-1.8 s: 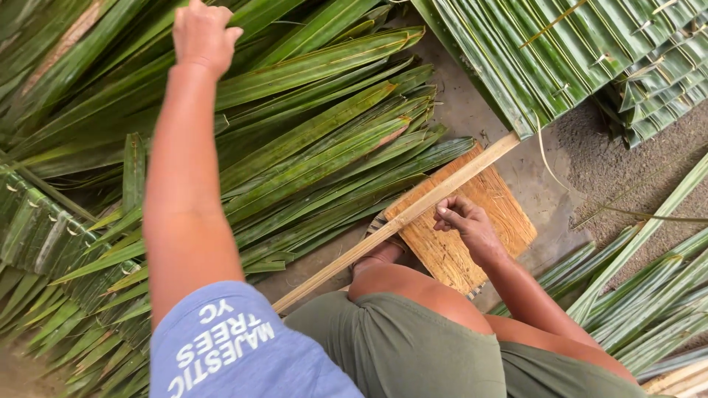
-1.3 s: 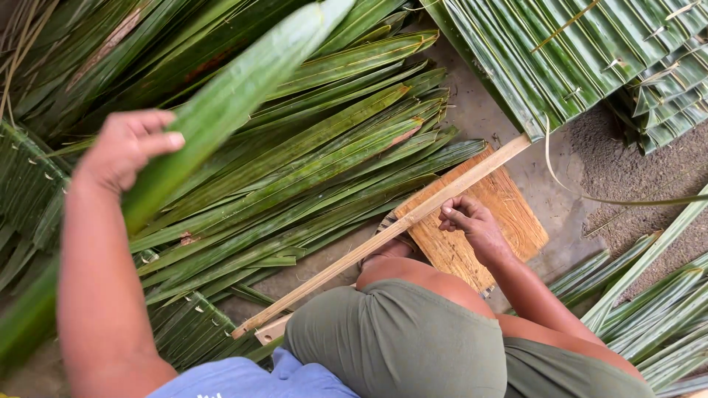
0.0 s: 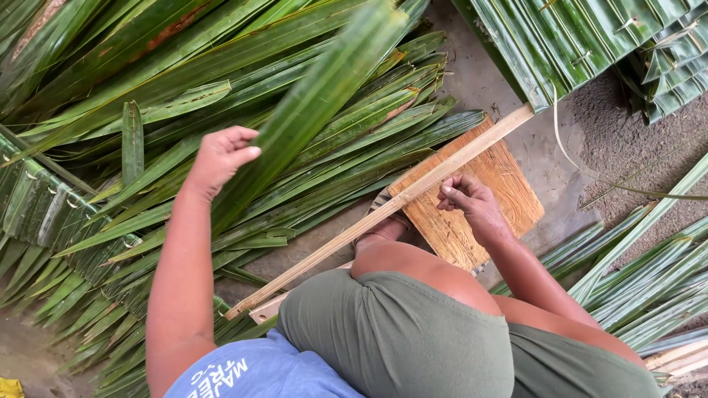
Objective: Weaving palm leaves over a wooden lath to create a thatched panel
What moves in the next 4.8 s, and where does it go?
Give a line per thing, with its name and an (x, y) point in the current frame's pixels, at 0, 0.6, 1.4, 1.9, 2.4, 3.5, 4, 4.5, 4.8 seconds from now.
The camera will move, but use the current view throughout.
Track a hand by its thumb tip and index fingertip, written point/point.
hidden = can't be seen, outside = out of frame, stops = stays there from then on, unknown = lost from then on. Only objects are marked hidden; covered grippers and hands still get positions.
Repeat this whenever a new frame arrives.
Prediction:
palm leaf with a brown-streaked edge: hidden hidden (342, 99) (413, 211) (452, 211) (456, 210) (451, 209) (455, 206) (456, 204)
broad green palm leaf: (290, 127) (310, 175) stops
glossy dark green palm leaf: hidden hidden hidden hidden hidden hidden (295, 15) (295, 15) (313, 2)
long folded palm leaf: (238, 57) (238, 57) (238, 57) (238, 57) (238, 57) (238, 57) (311, 139) (290, 145) (290, 145)
left hand: (258, 151)/(260, 131) (247, 18)/outside (288, 132)/(299, 121) (385, 185)/(380, 191) (290, 40)/(269, 12) (300, 51)/(280, 24) (304, 103)/(312, 93) (328, 44)/(314, 20) (312, 19)/(305, 30)
right hand: (443, 187)/(443, 187) (448, 189)/(448, 191) (430, 195)/(429, 189) (429, 202)/(421, 195) (544, 194)/(536, 196) (553, 193)/(546, 194) (549, 192)/(533, 188) (544, 189)/(537, 189) (543, 188)/(536, 189)

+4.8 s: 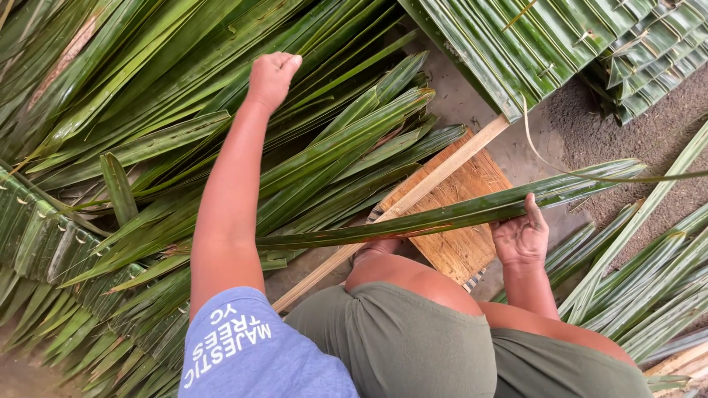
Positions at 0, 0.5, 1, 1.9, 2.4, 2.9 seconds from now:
palm leaf with a brown-streaked edge: (448, 217) (438, 218) (421, 220) (428, 222) (445, 226) (432, 221)
glossy dark green palm leaf: (293, 44) (259, 65) (229, 79) (292, 121) stops
left hand: (298, 57)/(292, 66) (249, 54)/(229, 66) (226, 61)/(212, 87) (254, 96)/(235, 63) (226, 4)/outside (218, 99)/(233, 66)

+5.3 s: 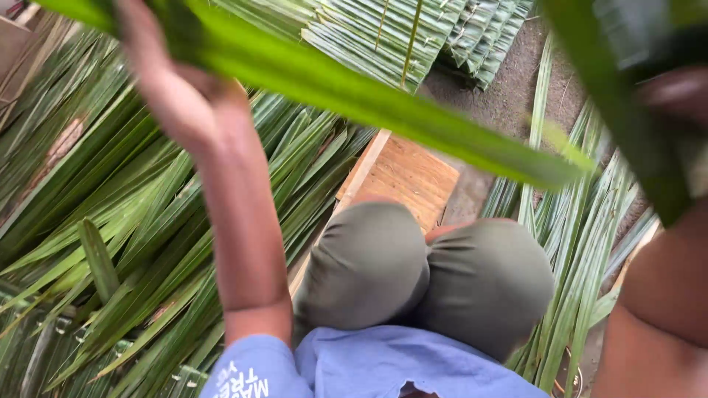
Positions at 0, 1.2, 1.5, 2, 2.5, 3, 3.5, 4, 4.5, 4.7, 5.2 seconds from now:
palm leaf with a brown-streaked edge: (625, 99) (383, 134) (377, 133) (382, 140) (379, 142) (397, 123) (404, 146) (406, 149) (409, 127) stops
green palm leaf: hidden (334, 136) (350, 140) (358, 147) (354, 147) (377, 133) (392, 157) (394, 160) (391, 138) (393, 143) (392, 136)
right hand: (596, 103)/(600, 72) (379, 133)/(379, 128) (372, 133)/(373, 131) (371, 131)/(373, 132) (371, 136)/(373, 134) (405, 159)/(407, 149) (417, 171)/(422, 162) (417, 168)/(431, 158) (403, 144)/(409, 138) (403, 142)/(406, 136) (392, 121)/(400, 122)

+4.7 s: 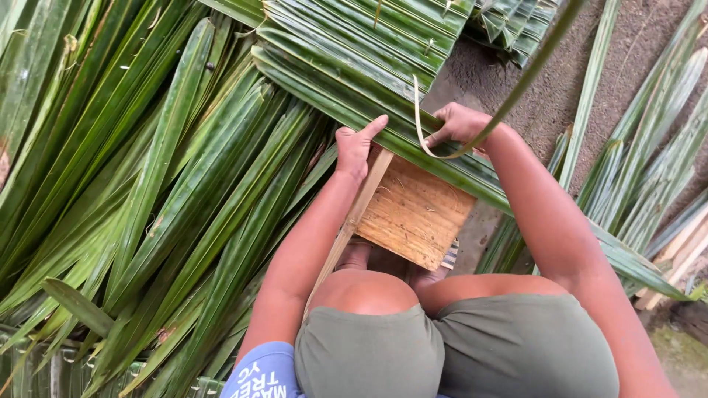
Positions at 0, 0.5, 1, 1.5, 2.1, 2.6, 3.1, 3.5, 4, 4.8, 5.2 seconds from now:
palm leaf with a brown-streaked edge: (426, 127) (426, 126) (427, 130) (426, 131) (436, 129) (430, 134) (429, 135) (373, 105) (364, 81) (303, 53) (302, 46)
green palm leaf: (404, 146) (404, 142) (405, 144) (404, 147) (412, 143) (402, 140) (401, 140) (351, 114) (345, 101) (284, 72) (287, 64)
left hand: (384, 121)/(376, 119) (383, 109)/(371, 107) (392, 102)/(370, 95) (392, 104)/(371, 97) (390, 104)/(367, 93) (387, 102)/(369, 96) (390, 103)/(373, 96) (386, 102)/(371, 101) (369, 102)/(400, 109) (358, 72)/(357, 83) (399, 68)/(377, 70)
right hand: (418, 155)/(421, 143) (404, 127)/(415, 126) (404, 125)/(415, 125) (403, 125)/(412, 124) (421, 140)/(434, 131) (408, 124)/(428, 128) (393, 119)/(411, 125) (384, 111)/(392, 117) (390, 104)/(395, 102) (409, 86)/(412, 86) (412, 87)/(416, 85)

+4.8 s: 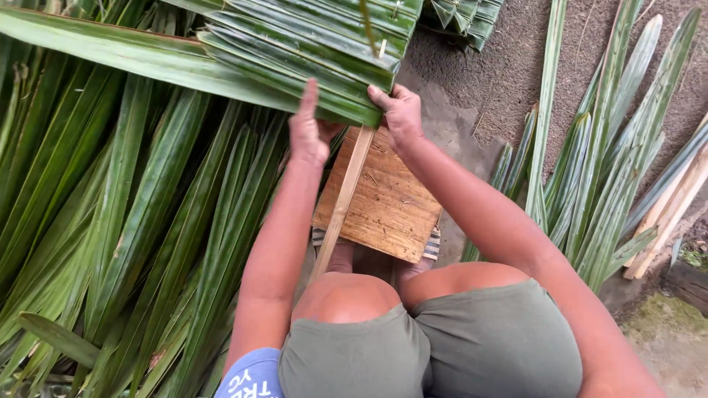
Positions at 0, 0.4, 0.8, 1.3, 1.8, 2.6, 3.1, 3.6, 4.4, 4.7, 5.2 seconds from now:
palm leaf with a brown-streaked edge: (254, 64) (252, 57) (245, 68) (235, 67) (239, 68) (254, 48) (250, 35) (252, 28) (259, 22) (255, 22) (254, 25)
green palm leaf: (238, 84) (240, 76) (232, 96) (225, 96) (227, 98) (238, 70) (234, 59) (236, 53) (242, 47) (238, 45) (237, 51)
thatch panel on a wooden lath: (326, 24) (326, 24) (326, 24) outside outside outside outside outside outside outside outside
left hand: (309, 76)/(315, 88) (351, 68)/(332, 73) (344, 83)/(325, 87) (342, 76)/(318, 77) (342, 76)/(320, 78) (345, 58)/(340, 71) (347, 51)/(338, 56) (350, 51)/(345, 57) (359, 22)/(348, 51) (365, 16)/(351, 53) (359, 26)/(348, 57)
right hand: (367, 85)/(371, 84) (370, 85)/(374, 84) (388, 65)/(406, 59) (391, 65)/(397, 68) (396, 71)/(404, 72) (386, 78)/(378, 85) (395, 61)/(385, 67) (396, 63)/(389, 57) (384, 75)/(377, 80) (389, 64)/(381, 69) (387, 64)/(382, 74)

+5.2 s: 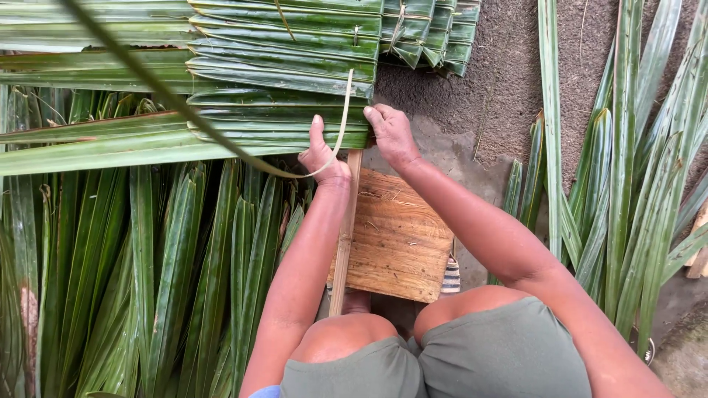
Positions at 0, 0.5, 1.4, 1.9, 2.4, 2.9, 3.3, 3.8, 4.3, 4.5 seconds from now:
palm leaf with a brown-streaked edge: (227, 114) (225, 117) (232, 122) (226, 115) (228, 112) (218, 110) (208, 85) (209, 83) stops
green palm leaf: (216, 143) (215, 142) (221, 143) (216, 139) (218, 139) (210, 138) (205, 114) (207, 112) (202, 112) (203, 106)
thatch panel on a wooden lath: (288, 53) (289, 55) (288, 64) (286, 68) (287, 67) (282, 64) (286, 53) (282, 50) (278, 51) (276, 49)
left hand: (321, 99)/(321, 122) (316, 112)/(313, 140) (318, 111)/(319, 121) (317, 99)/(314, 117) (320, 109)/(327, 125) (316, 95)/(305, 100) (320, 92)/(304, 93) (322, 95)/(309, 96) (314, 90)/(318, 93) (331, 78)/(323, 89)
right hand: (368, 107)/(366, 117) (369, 88)/(378, 96) (367, 108)/(359, 116) (370, 99)/(360, 108) (352, 139)/(358, 125) (367, 105)/(368, 100) (346, 88)/(351, 90) (351, 81)/(359, 79) (336, 80)/(346, 76) (337, 82)/(345, 79)

